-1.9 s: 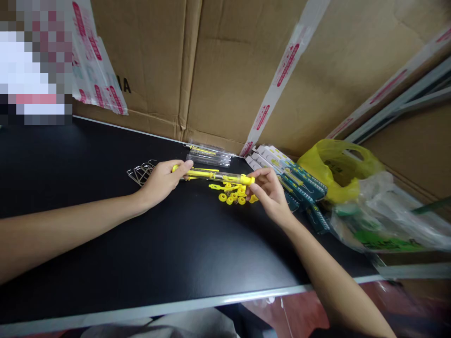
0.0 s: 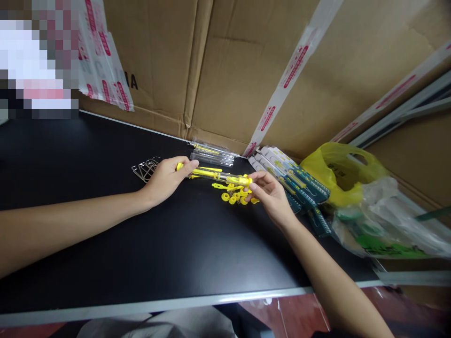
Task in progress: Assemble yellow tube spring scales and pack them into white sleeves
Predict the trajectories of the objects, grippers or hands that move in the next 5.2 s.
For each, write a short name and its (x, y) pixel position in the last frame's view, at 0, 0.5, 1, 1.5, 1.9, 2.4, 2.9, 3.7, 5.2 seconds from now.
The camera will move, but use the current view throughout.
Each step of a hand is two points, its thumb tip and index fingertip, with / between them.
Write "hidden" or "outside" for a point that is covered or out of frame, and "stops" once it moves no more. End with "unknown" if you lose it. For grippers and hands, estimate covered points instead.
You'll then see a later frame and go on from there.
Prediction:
left hand: (198, 161)/(186, 177) (200, 164)/(187, 177) (202, 168)/(192, 182) (202, 169)/(194, 183) (203, 170)/(196, 173) (204, 174)/(196, 179) (204, 171)/(194, 179) (205, 172)/(198, 177) (203, 170)/(199, 174)
right hand: (249, 185)/(250, 180) (247, 187)/(250, 180) (248, 190)/(252, 178) (246, 191)/(251, 179) (242, 195)/(248, 184) (240, 195)/(245, 186) (241, 195)/(246, 186) (248, 192)/(251, 179) (251, 202)/(248, 197)

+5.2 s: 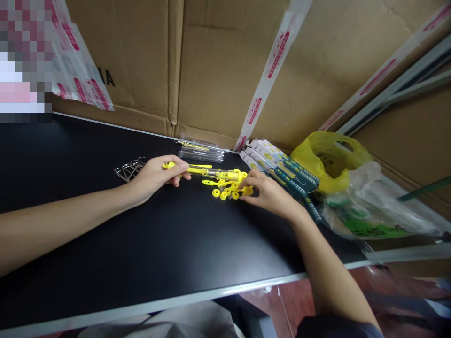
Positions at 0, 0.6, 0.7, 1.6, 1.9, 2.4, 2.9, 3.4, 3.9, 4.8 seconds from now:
yellow round end cap: hidden (235, 195) (235, 194) (244, 177) stops
right hand: (242, 196)/(239, 191) (223, 199)/(222, 194) (224, 197)/(225, 193) (243, 183)/(249, 177) (243, 183)/(249, 177) (244, 176)/(244, 175) (241, 181)/(248, 176) (243, 176)/(246, 182) (243, 177)/(243, 189) (246, 174)/(243, 192)

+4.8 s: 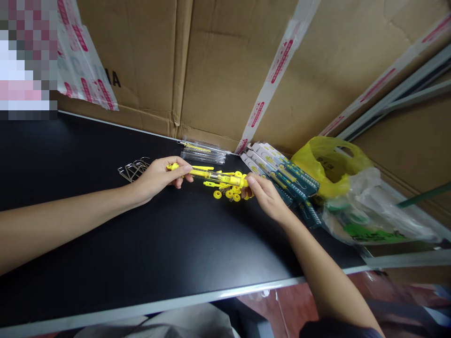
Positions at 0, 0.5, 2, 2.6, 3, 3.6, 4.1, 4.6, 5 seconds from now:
left hand: (193, 167)/(188, 174) (194, 168)/(188, 174) (194, 167)/(189, 173) (194, 167)/(189, 172) (193, 166)/(195, 160) (195, 170)/(189, 173) (193, 166)/(185, 172) stops
right hand: (248, 177)/(245, 194) (247, 179)/(246, 190) (246, 180)/(245, 189) (236, 190)/(238, 181) (238, 187)/(241, 180) (237, 188)/(241, 180) (236, 188)/(239, 180) (237, 190)/(247, 181) (236, 192)/(244, 181)

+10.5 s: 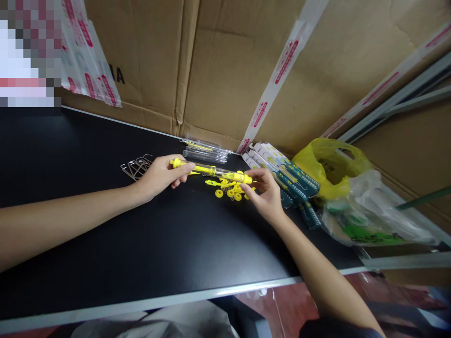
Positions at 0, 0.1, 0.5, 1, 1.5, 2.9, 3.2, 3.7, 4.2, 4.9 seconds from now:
left hand: (196, 166)/(186, 175) (197, 168)/(186, 175) (196, 168)/(185, 173) (195, 165)/(188, 165) stops

